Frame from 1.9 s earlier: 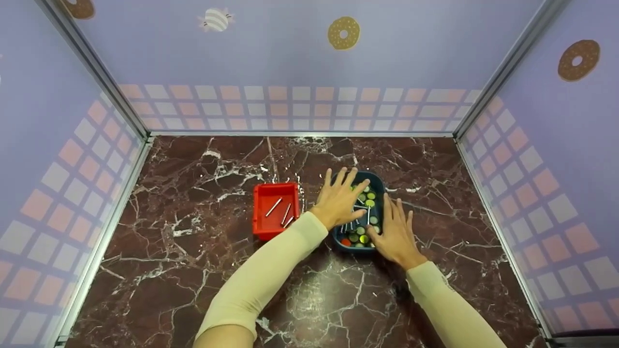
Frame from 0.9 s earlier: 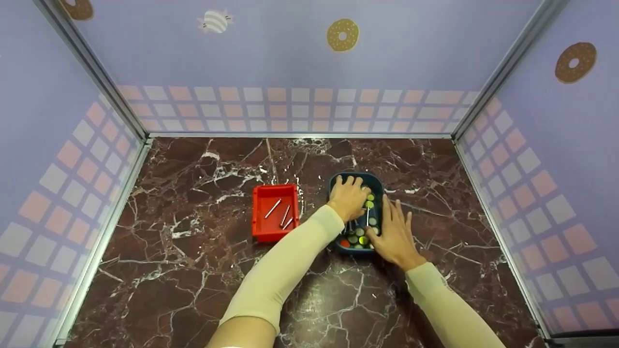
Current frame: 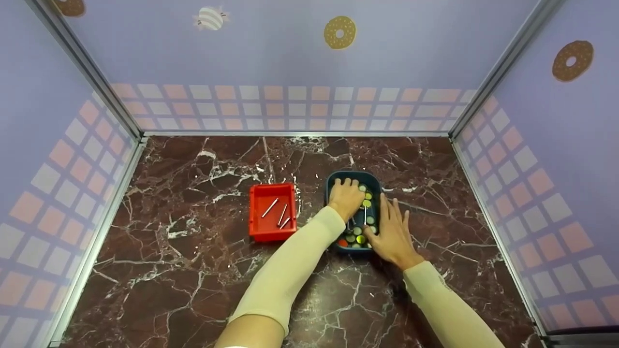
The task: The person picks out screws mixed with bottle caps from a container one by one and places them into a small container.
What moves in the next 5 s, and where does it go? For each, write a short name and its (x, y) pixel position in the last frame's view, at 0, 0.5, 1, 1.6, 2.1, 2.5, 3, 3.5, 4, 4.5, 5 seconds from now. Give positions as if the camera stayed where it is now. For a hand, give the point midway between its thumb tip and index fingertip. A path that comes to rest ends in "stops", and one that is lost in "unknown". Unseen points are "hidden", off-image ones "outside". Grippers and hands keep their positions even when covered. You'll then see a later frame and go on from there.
silver screw: hidden hidden hidden hidden hidden hidden hidden hidden hidden (283, 181) (270, 183)
left hand: (354, 192) (355, 193) (355, 193) (361, 191) (361, 186) (354, 180) (339, 176) (317, 173) (296, 172) (280, 176) (268, 185)

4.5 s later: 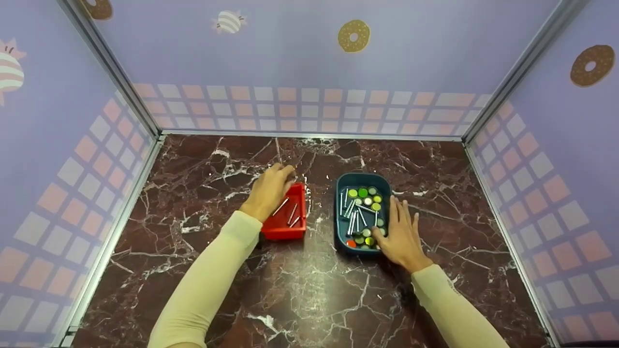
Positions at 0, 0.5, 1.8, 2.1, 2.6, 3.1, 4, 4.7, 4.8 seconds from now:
silver screw: (294, 181) (282, 182) hidden (284, 213) stops
left hand: (291, 176) (280, 184) (281, 196) (283, 192) (288, 182) (301, 178) (338, 181) (361, 189) (363, 190)

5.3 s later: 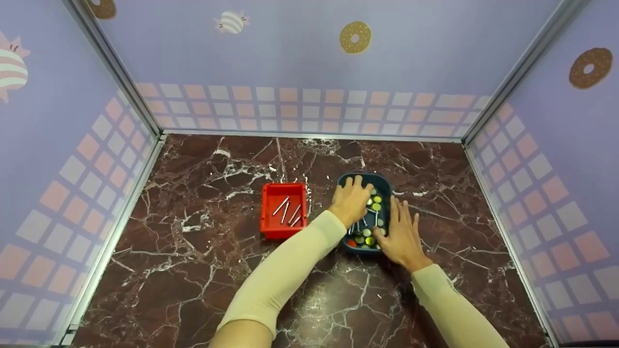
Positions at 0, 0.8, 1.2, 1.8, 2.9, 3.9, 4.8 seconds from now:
left hand: (365, 193) (359, 202) (359, 201) (358, 200) (359, 199) (362, 189) (342, 179)

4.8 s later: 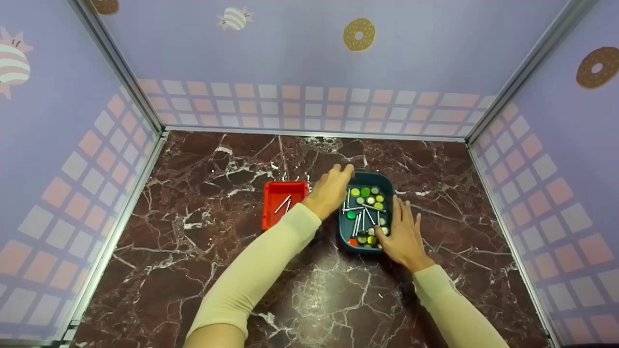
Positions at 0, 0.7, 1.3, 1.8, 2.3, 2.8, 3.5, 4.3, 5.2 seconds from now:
silver screw: hidden (317, 177) (294, 180) (286, 187) (288, 198) (292, 213) stops
left hand: (344, 177) (316, 174) (293, 175) (284, 183) (286, 192) (286, 193) (292, 179) (314, 178) (352, 183)

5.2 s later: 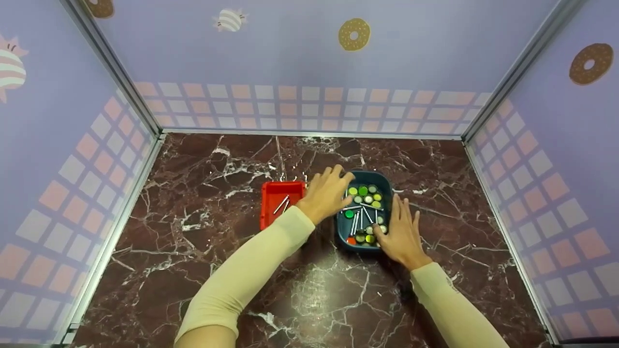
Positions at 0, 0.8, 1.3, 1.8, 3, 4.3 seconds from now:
left hand: (349, 182) (371, 192) (377, 194) (379, 199) (374, 204) (368, 191)

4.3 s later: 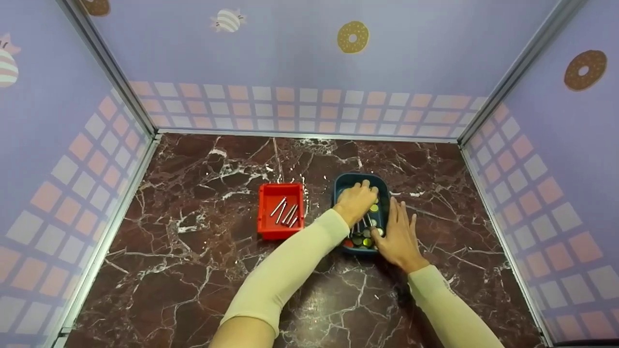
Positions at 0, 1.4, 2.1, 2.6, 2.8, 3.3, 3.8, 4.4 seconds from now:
left hand: (366, 194) (325, 176) (297, 177) (279, 183) (277, 186) (280, 193) (283, 196) (290, 186)

